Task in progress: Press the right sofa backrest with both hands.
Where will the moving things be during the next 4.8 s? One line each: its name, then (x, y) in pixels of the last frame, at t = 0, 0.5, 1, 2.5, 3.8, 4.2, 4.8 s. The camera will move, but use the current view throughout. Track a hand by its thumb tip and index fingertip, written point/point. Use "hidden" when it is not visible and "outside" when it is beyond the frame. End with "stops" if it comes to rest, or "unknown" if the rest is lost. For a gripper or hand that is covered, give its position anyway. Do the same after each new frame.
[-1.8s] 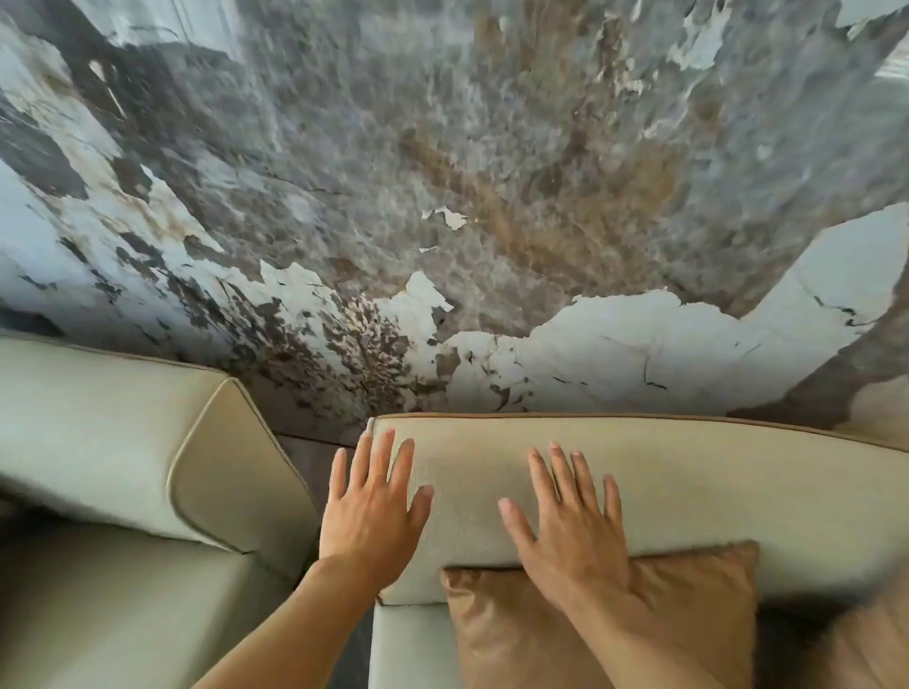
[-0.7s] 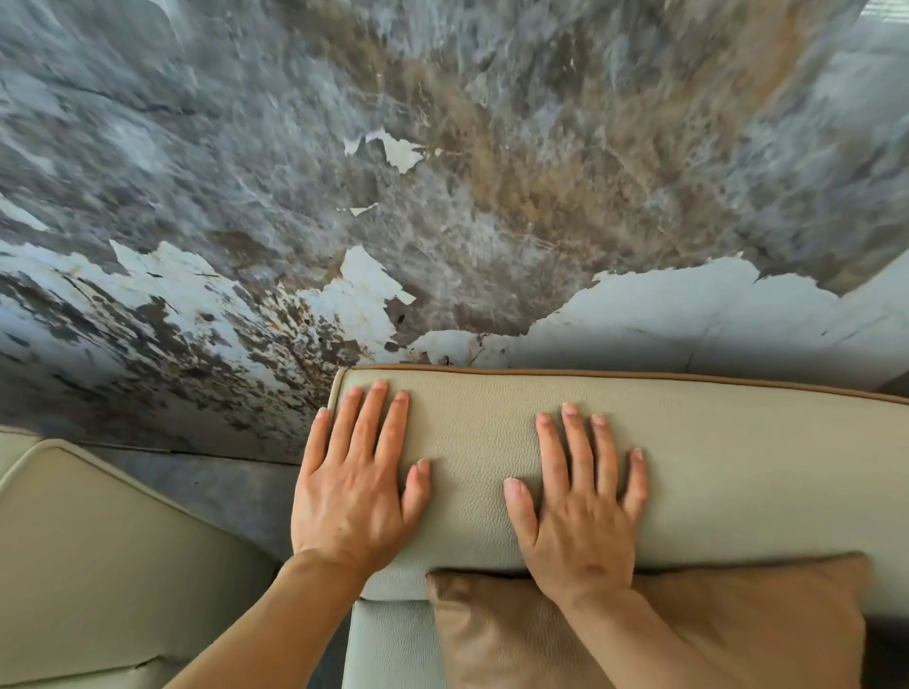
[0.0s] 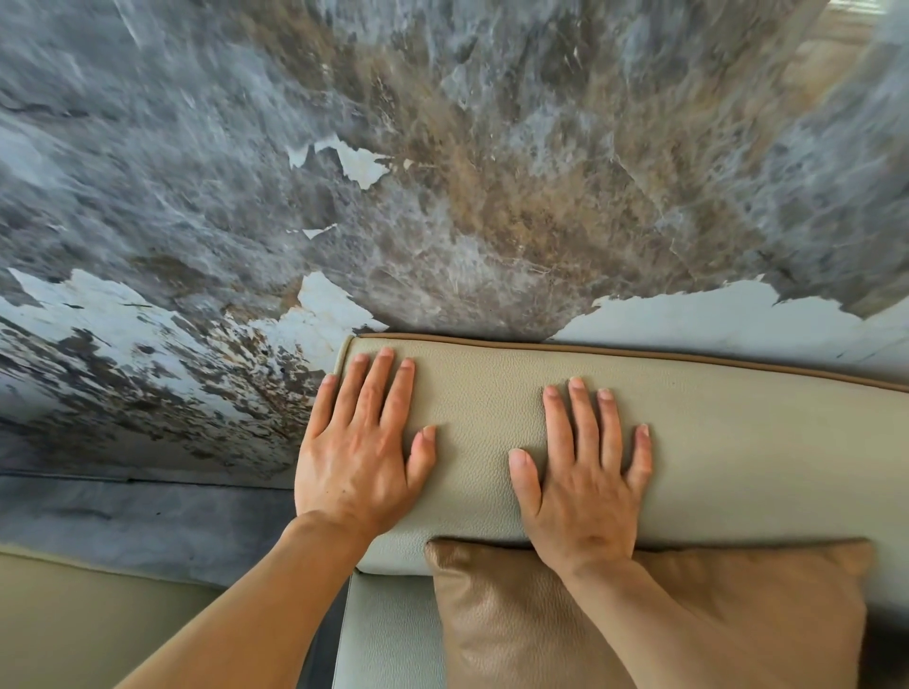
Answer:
curved beige chaise sofa with brown cushions: (675, 526) (680, 521) outside outside outside (675, 617) (675, 617)
left hand: (424, 423)/(397, 364) (430, 408)/(407, 353) (443, 451)/(425, 367) outside outside outside unknown
right hand: (521, 441)/(557, 390) (520, 434)/(559, 381) (629, 521)/(682, 438) outside outside outside unknown

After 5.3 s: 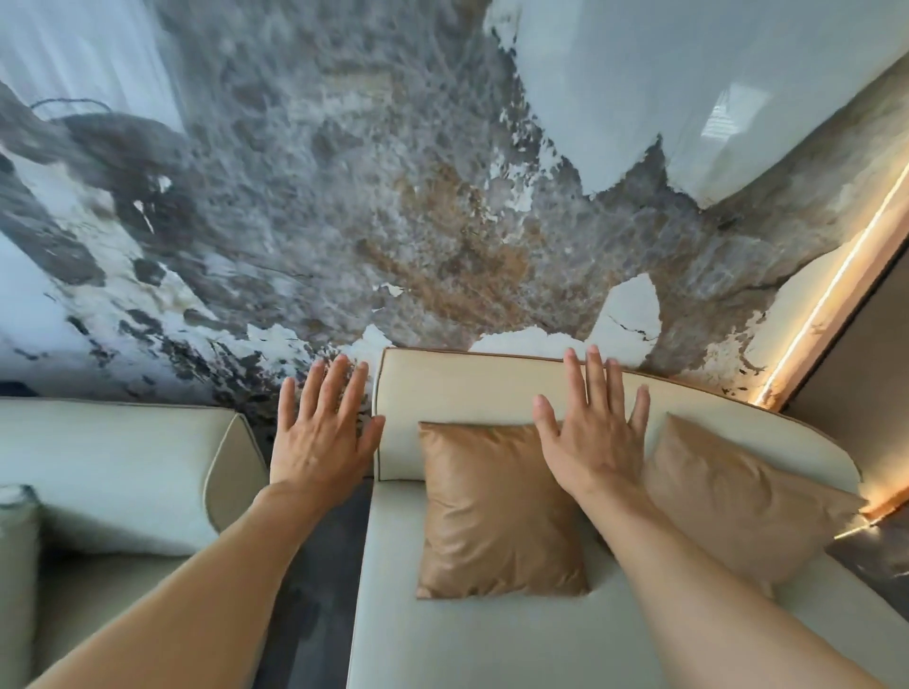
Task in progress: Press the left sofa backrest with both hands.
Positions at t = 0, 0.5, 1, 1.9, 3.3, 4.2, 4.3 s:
beige sofa with curved armrest and beige cushions: (107, 547) (107, 547) (107, 547) (107, 547) outside (51, 441) (56, 437)
left hand: (367, 415)/(347, 364) (108, 440)/(88, 381) outside outside (91, 445)/(92, 411) (129, 395)/(119, 366) (131, 391)/(121, 363)
right hand: (533, 392)/(565, 345) (307, 405)/(355, 352) (149, 503)/(224, 423) outside (142, 447)/(175, 417) (178, 392)/(203, 368) (179, 388)/(204, 364)

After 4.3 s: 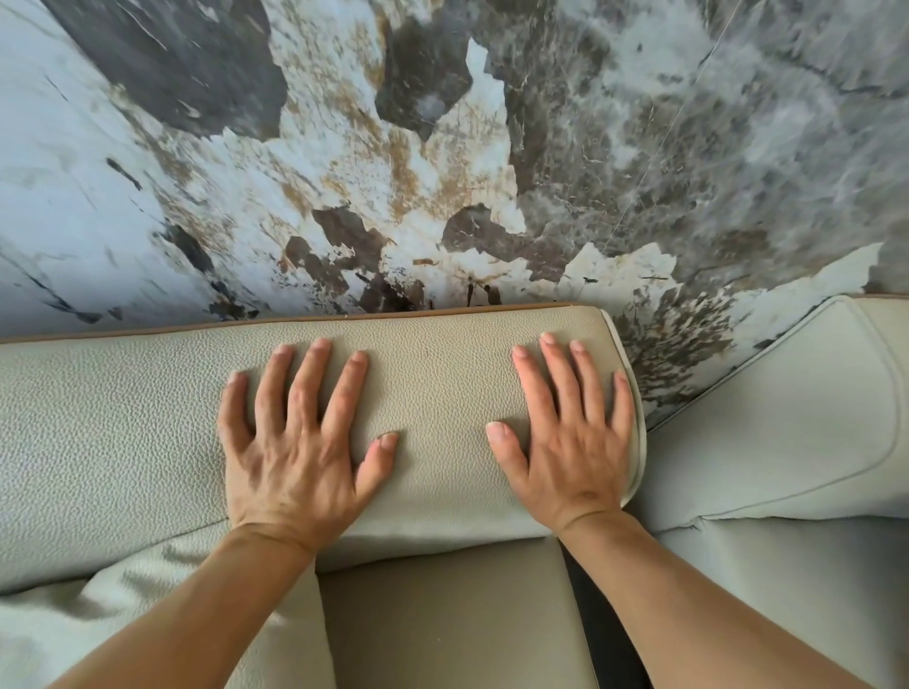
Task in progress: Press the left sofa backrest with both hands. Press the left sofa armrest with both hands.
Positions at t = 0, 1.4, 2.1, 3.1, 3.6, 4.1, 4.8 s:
beige sofa with curved armrest and beige cushions: (199, 504) (118, 640) (118, 640) (118, 640) (118, 640) (118, 640) (199, 599)
left hand: (385, 423)/(342, 352) (340, 447)/(302, 343) unknown
right hand: (496, 411)/(525, 346) (490, 415)/(521, 324) unknown

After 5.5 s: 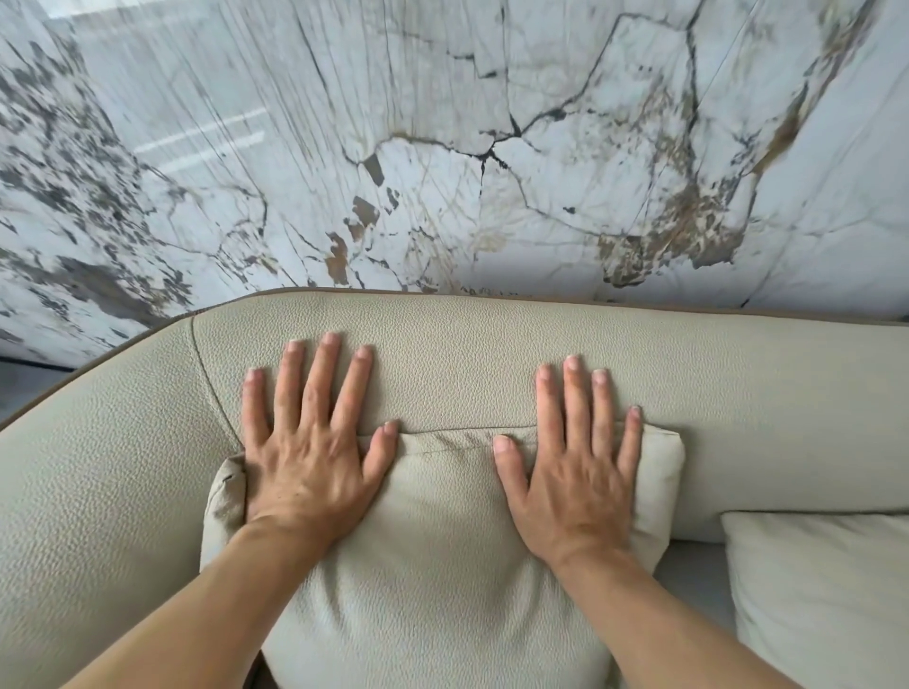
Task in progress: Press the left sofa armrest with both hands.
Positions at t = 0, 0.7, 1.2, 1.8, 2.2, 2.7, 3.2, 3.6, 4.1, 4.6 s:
beige sofa with curved armrest and beige cushions: (689, 547) (677, 513) (673, 499) (677, 501) (595, 658) stops
left hand: (391, 419)/(356, 345) (397, 349)/(370, 284) (401, 324)/(377, 261) (401, 317)/(380, 255) (396, 315)/(375, 246) (201, 438)/(193, 207) unknown
right hand: (505, 433)/(552, 364) (497, 370)/(545, 312) (497, 347)/(544, 292) (496, 338)/(541, 286) (502, 334)/(547, 280) (571, 446)/(672, 296) unknown

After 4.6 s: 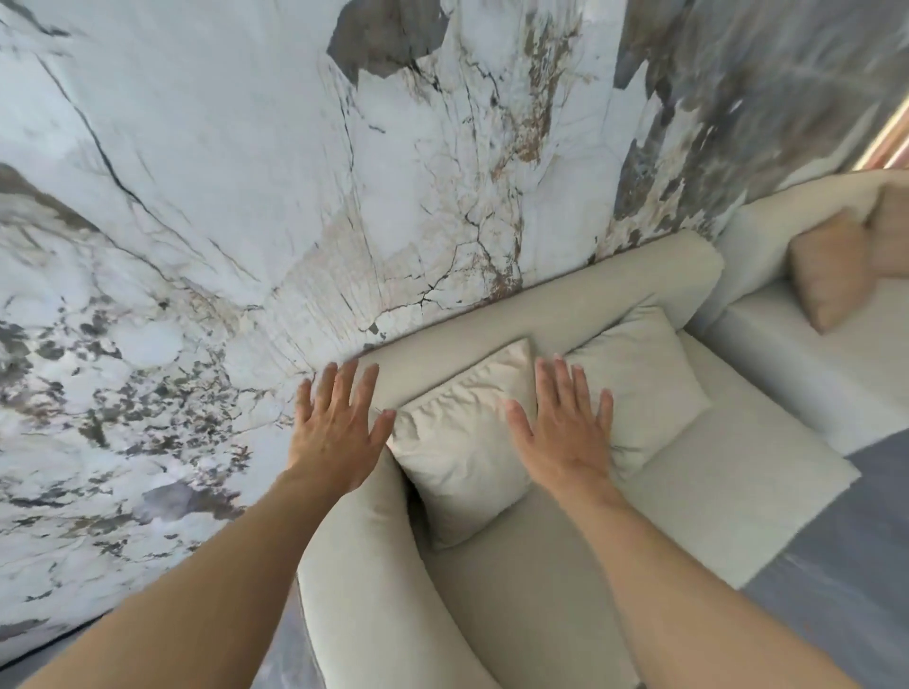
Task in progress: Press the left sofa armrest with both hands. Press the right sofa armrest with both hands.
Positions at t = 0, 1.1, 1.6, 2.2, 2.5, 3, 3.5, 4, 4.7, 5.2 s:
beige sofa with curved armrest and beige cushions: (568, 497) (568, 497) (568, 497) (568, 497) (563, 483) (569, 481) (589, 468) (615, 452) (636, 436) (637, 436)
left hand: (389, 408)/(368, 362) (304, 526)/(339, 452) (277, 484)/(317, 435) (333, 538)/(367, 506) (342, 535)/(372, 506) (352, 532)/(382, 502) (396, 512)/(422, 485) (445, 483)/(467, 460) (483, 458)/(502, 438) (485, 458)/(504, 437)
right hand: (516, 399)/(548, 356) (369, 660)/(486, 628) (299, 592)/(382, 585) (341, 608)/(396, 612) (353, 610)/(401, 611) (365, 607)/(412, 610) (411, 581)/(459, 585) (464, 546)/(509, 549) (505, 516)/(546, 519) (508, 516)/(549, 519)

